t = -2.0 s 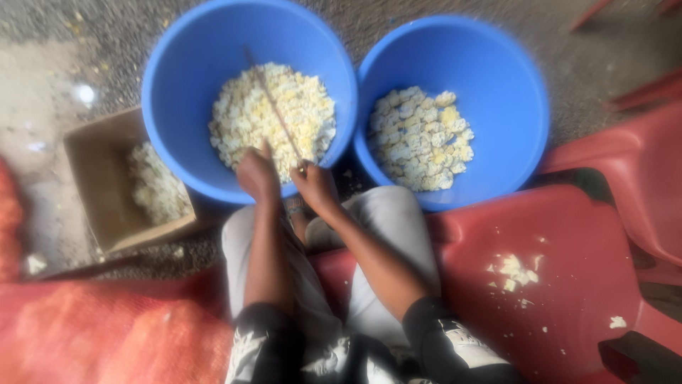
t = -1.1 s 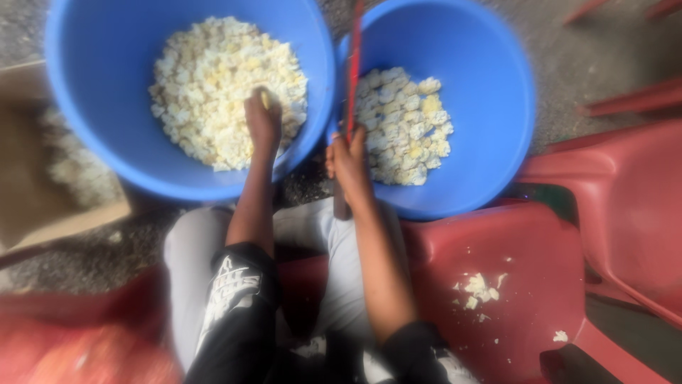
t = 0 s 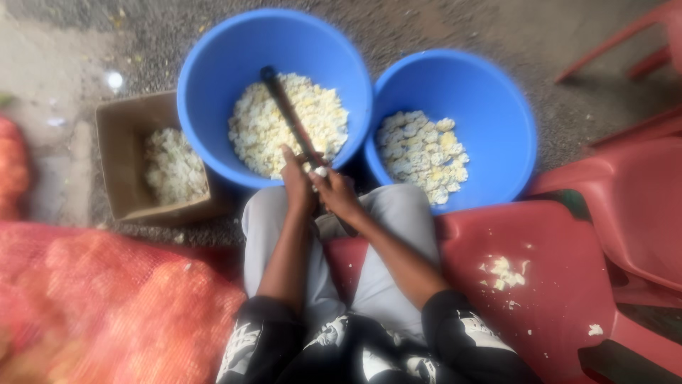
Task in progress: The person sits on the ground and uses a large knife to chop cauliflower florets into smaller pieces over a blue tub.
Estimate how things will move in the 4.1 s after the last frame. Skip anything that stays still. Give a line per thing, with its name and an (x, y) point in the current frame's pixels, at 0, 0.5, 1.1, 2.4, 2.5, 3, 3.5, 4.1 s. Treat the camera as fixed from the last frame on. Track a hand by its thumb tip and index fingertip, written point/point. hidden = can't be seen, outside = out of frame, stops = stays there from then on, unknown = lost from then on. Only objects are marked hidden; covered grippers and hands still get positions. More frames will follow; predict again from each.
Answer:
long red and black knife: (296, 128) (298, 130) (324, 142) (319, 132) (303, 130) (289, 134) (266, 138) (322, 111)
cauliflower floret: (313, 169) (316, 169) (329, 177) (296, 155) (299, 155) (301, 148) (293, 159) (312, 172)
left hand: (283, 150)/(317, 158) (290, 144)/(318, 156) (312, 136)/(330, 159) (277, 139)/(294, 139) (279, 139)/(296, 140) (292, 131)/(301, 143) (280, 139)/(294, 148) (312, 150)/(320, 156)
right hand: (312, 175)/(313, 179) (318, 168)/(315, 180) (333, 164)/(326, 179) (333, 183)/(338, 159) (326, 184)/(332, 154) (309, 179)/(318, 143) (310, 178)/(307, 144) (328, 150)/(328, 151)

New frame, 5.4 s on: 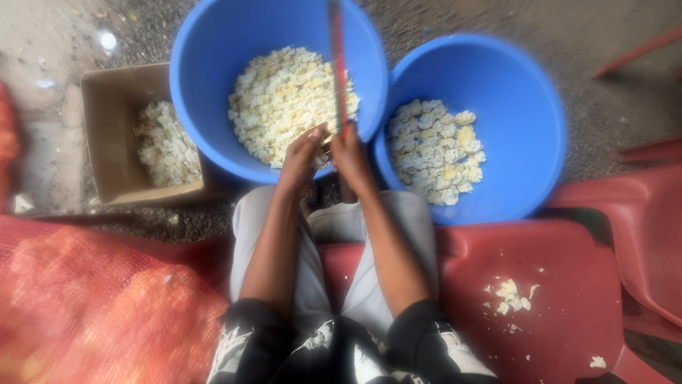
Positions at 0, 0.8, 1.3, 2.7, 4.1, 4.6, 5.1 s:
long red and black knife: (341, 96) (301, 95) (345, 89) (350, 102) (337, 90) (286, 120) (115, 133)
cauliflower floret: (323, 147) (309, 140) hidden hidden hidden hidden hidden
cauliflower floret: hidden hidden (295, 141) (325, 148) (318, 137) (317, 159) (305, 143)
left hand: (316, 131)/(323, 133) (293, 125)/(308, 134) (271, 124)/(298, 126) (319, 143)/(330, 137) (299, 120)/(321, 117) (294, 139)/(319, 141) (279, 135)/(310, 132)
right hand: (333, 137)/(339, 124) (316, 148)/(325, 130) (330, 132)/(332, 125) (332, 137)/(333, 137) (326, 145)/(337, 139) (313, 168)/(323, 156) (190, 183)/(191, 182)

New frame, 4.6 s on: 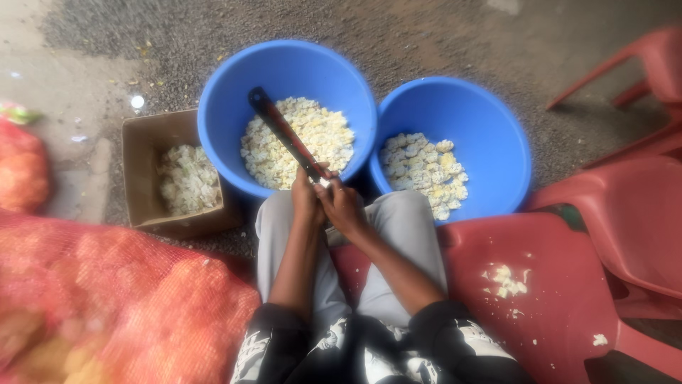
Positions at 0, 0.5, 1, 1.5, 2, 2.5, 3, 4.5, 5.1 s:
long red and black knife: (297, 146) (170, 141) (286, 156) (289, 163) (284, 161) (305, 147) (297, 148) (272, 149) (373, 137)
cauliflower floret: (321, 181) (310, 169) (311, 174) (307, 179) (306, 187) (315, 184) (315, 180) hidden hidden
left hand: (302, 164)/(323, 166) (288, 161)/(315, 161) (287, 157)/(316, 165) (296, 156)/(314, 168) (292, 164)/(307, 170) (304, 171)/(314, 163) (310, 163)/(318, 174) (291, 165)/(282, 156) (305, 140)/(290, 146)
right hand: (318, 185)/(326, 177) (223, 184)/(220, 187) (320, 198)/(327, 171) (319, 200)/(323, 168) (320, 192)/(319, 166) (326, 190)/(335, 164) (326, 185)/(332, 158) (297, 203)/(312, 167) (357, 157)/(372, 148)

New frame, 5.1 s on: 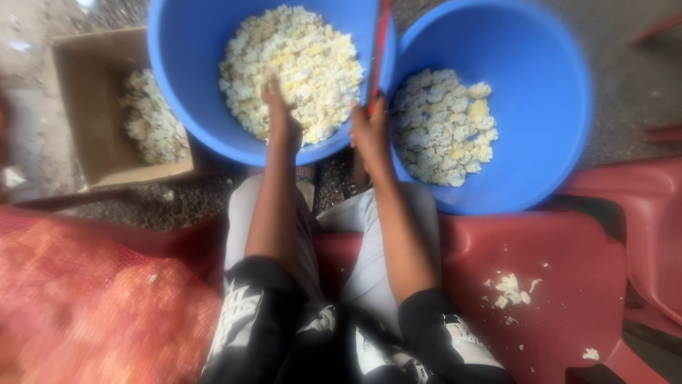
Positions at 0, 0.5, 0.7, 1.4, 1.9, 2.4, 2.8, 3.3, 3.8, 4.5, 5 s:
long red and black knife: (375, 75) (377, 66) (359, 58) (306, 87) (289, 106) (52, 137) (305, 87) (294, 89) (351, 67) (307, 75) (326, 77)
cauliflower floret: hidden (308, 107) (292, 91) (316, 132) (322, 129) (288, 128) (303, 113) (322, 115) (330, 117) (328, 118) (322, 115)
left hand: (286, 79)/(270, 83) (317, 100)/(314, 97) (276, 91)/(292, 81) (307, 112)/(325, 111) (288, 103)/(307, 111) (245, 109)/(295, 104) (266, 87)/(315, 99) (310, 91)/(324, 107) (320, 100)/(327, 102) (325, 94)/(333, 111) (309, 100)/(315, 100)
right hand: (353, 105)/(373, 89) (361, 105)/(374, 94) (356, 113)/(357, 101) (313, 137)/(324, 124) (326, 138)/(325, 157) (145, 159)/(144, 184) (336, 148)/(336, 130) (338, 137)/(336, 99) (339, 117)/(351, 95) (338, 127)/(354, 91) (335, 135)/(349, 102)

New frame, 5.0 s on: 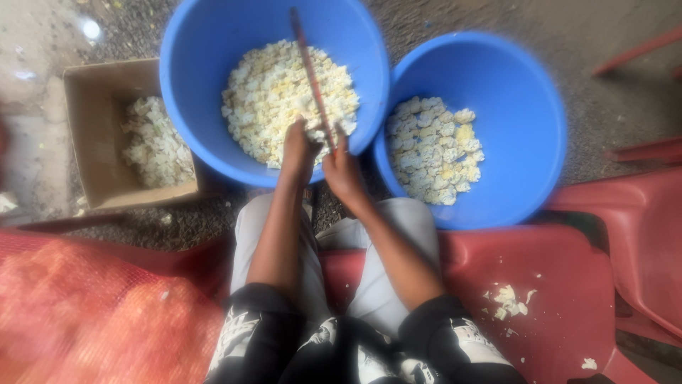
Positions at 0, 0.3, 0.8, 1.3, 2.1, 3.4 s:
long red and black knife: (319, 101) (309, 98) (311, 160) (341, 148) (513, 129) hidden
left hand: (303, 123)/(308, 122) (313, 127)/(327, 139) (261, 189)/(286, 184) (329, 221)/(334, 216) (497, 139)/(497, 126) (497, 119)/(492, 124)
right hand: (328, 154)/(340, 124) (325, 154)/(336, 133) (303, 197)/(309, 167) (339, 183)/(337, 172) (504, 166)/(528, 173) (469, 136)/(480, 132)

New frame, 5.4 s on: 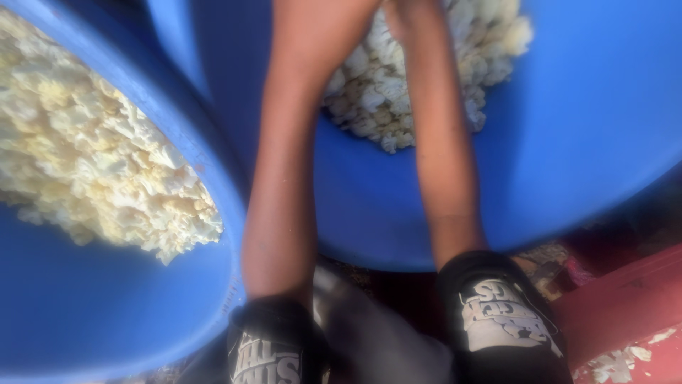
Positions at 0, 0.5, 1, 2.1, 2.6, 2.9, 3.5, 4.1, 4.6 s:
long red and black knife: hidden hidden hidden outside (49, 137) outside outside hidden outside
handful of cauliflower florets: hidden hidden hidden (102, 209) (118, 206) (127, 213) hidden hidden hidden

